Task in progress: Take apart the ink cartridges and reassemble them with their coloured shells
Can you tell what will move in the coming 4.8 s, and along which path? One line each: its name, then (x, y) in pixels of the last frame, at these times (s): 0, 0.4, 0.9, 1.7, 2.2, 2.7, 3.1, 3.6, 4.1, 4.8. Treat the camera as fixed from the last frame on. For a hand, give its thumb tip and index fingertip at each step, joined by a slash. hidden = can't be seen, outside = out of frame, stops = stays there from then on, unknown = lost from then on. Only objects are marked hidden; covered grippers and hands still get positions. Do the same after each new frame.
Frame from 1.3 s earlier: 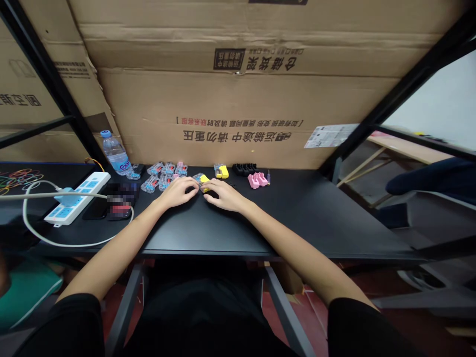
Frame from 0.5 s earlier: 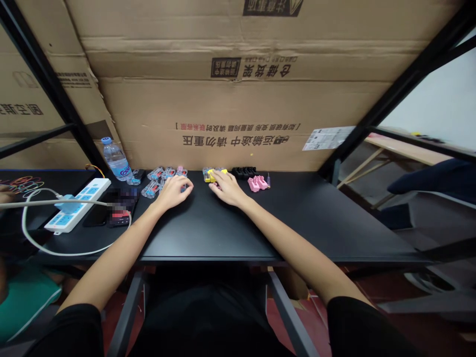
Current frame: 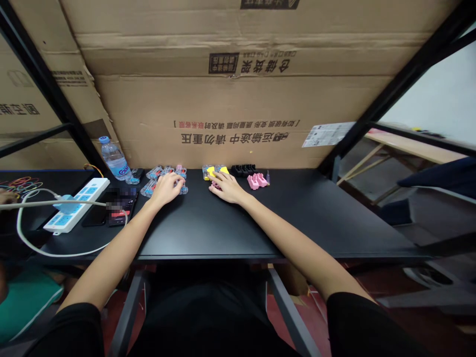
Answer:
pink cartridge shell: (253, 182) (253, 182) (252, 183) (199, 192) stops
clear blue and red cartridge: (182, 188) (185, 190) (194, 197) hidden hidden hidden hidden hidden hidden hidden
small pink ring: hidden (219, 190) (219, 190) (216, 191) (214, 192) (214, 195) (205, 190) (204, 190) (203, 191) hidden
left hand: (182, 181)/(184, 184) (181, 184)/(186, 185) (192, 189)/(195, 192) (202, 189)/(201, 183) stops
right hand: (210, 187)/(208, 177) (218, 178)/(216, 170) (250, 179)/(253, 184) (209, 185)/(209, 188) (214, 193)/(215, 195) (210, 197)/(213, 197) (204, 193)/(204, 192) stops

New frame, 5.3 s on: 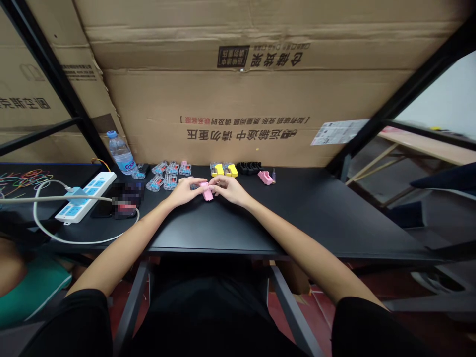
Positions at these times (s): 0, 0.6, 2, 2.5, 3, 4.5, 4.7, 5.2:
pink cartridge shell: (207, 191) (207, 192) (206, 189) (203, 186) (206, 187) (209, 181) (214, 186) (214, 189)
small pink ring: hidden hidden (222, 184) (213, 182) (211, 184) hidden hidden hidden
left hand: (208, 188)/(208, 183) (208, 194)/(210, 183) (209, 192)/(207, 185) (207, 189)/(207, 185) (205, 189)/(205, 188) (204, 180)/(202, 178) (196, 181)/(197, 182) (191, 186)/(201, 188)
right hand: (208, 187)/(210, 186) (206, 189)/(208, 184) (220, 182)/(220, 183) (214, 183)/(213, 184) (208, 187)/(208, 186) (210, 182)/(207, 180) (215, 182)/(218, 188) (212, 191)/(210, 187)

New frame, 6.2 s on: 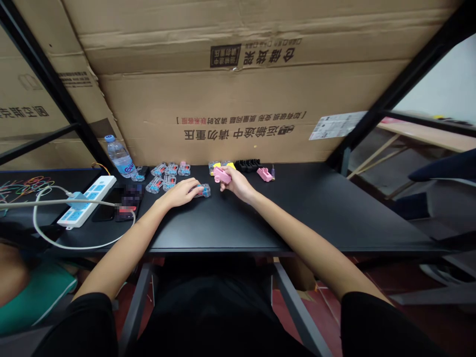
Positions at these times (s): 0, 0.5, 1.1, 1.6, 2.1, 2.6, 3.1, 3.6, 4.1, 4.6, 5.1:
pink cartridge shell: (222, 177) (211, 183) (212, 184) (211, 185) (212, 185) (210, 187) (210, 188) (209, 190) (208, 189) stops
clear blue and red cartridge: (203, 190) (197, 177) (201, 180) (202, 181) (202, 181) (202, 184) (202, 188) stops
left hand: (203, 189)/(201, 193) (200, 175)/(196, 181) (207, 183)/(204, 184) (208, 185)/(209, 184) (205, 181)/(205, 185) (204, 181)/(204, 181) (206, 181)/(204, 185) (204, 178)/(201, 186) stops
right hand: (220, 168)/(217, 172) (208, 178)/(210, 185) (208, 180)/(210, 190) (207, 181)/(210, 191) (207, 183)/(208, 191) (206, 184)/(208, 194) stops

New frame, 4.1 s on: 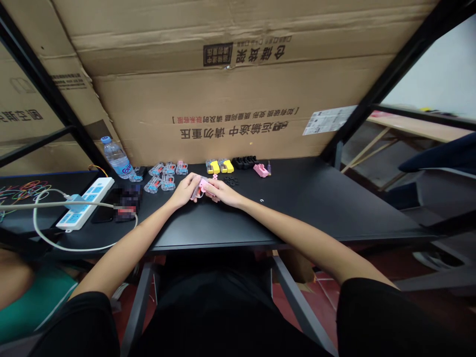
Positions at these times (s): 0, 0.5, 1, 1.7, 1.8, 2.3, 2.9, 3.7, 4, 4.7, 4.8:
clear blue and red cartridge: (197, 188) (196, 184) (198, 185) (199, 183) (198, 183) (199, 179) (198, 183) (197, 185) (189, 180) (198, 183) (198, 183)
left hand: (202, 175)/(200, 183) (201, 176)/(199, 180) (200, 174)/(198, 181) (199, 172)/(198, 182) (199, 173)/(198, 182) (198, 173)/(197, 180) (200, 174)/(198, 181) (199, 171)/(197, 182) (189, 164)/(191, 181) (199, 175)/(198, 180) (200, 176)/(199, 180)

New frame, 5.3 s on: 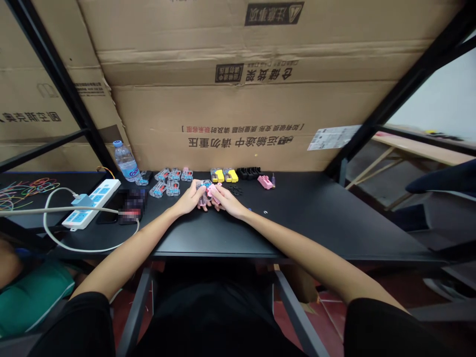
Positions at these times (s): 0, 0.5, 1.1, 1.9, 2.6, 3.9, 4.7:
left hand: (206, 185)/(205, 188) (208, 187)/(206, 190) (207, 188)/(206, 191) (208, 189)/(207, 192) (168, 179)/(164, 183) (205, 185)/(200, 194) (196, 184)/(196, 186)
right hand: (210, 189)/(210, 195) (209, 191)/(210, 198) (208, 192)/(210, 199) (209, 193)/(209, 200) (211, 185)/(215, 192) (214, 180)/(216, 191) (214, 185)/(212, 184)

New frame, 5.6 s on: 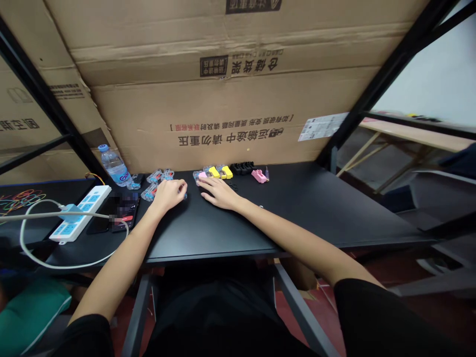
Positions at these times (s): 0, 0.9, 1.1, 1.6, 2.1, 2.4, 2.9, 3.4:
pink cartridge shell: (260, 177) (258, 176) (257, 174) (206, 189) (198, 193) (199, 195) stops
clear blue and red cartridge: (183, 194) (195, 196) (196, 196) (190, 190) hidden hidden hidden hidden
small pink ring: hidden (214, 184) (214, 184) (212, 188) (211, 191) (210, 192) (203, 188) (202, 188)
left hand: (185, 185)/(186, 189) (198, 195)/(200, 199) (198, 196)/(200, 199) (201, 189)/(202, 184) (201, 190)/(199, 190) (199, 188)/(201, 188) stops
right hand: (203, 194)/(195, 185) (256, 169)/(259, 169) (255, 171)/(258, 174) (206, 188)/(206, 189) (215, 188)/(211, 189) (210, 194)/(210, 198) (205, 191)/(203, 189) (202, 192)/(204, 191)

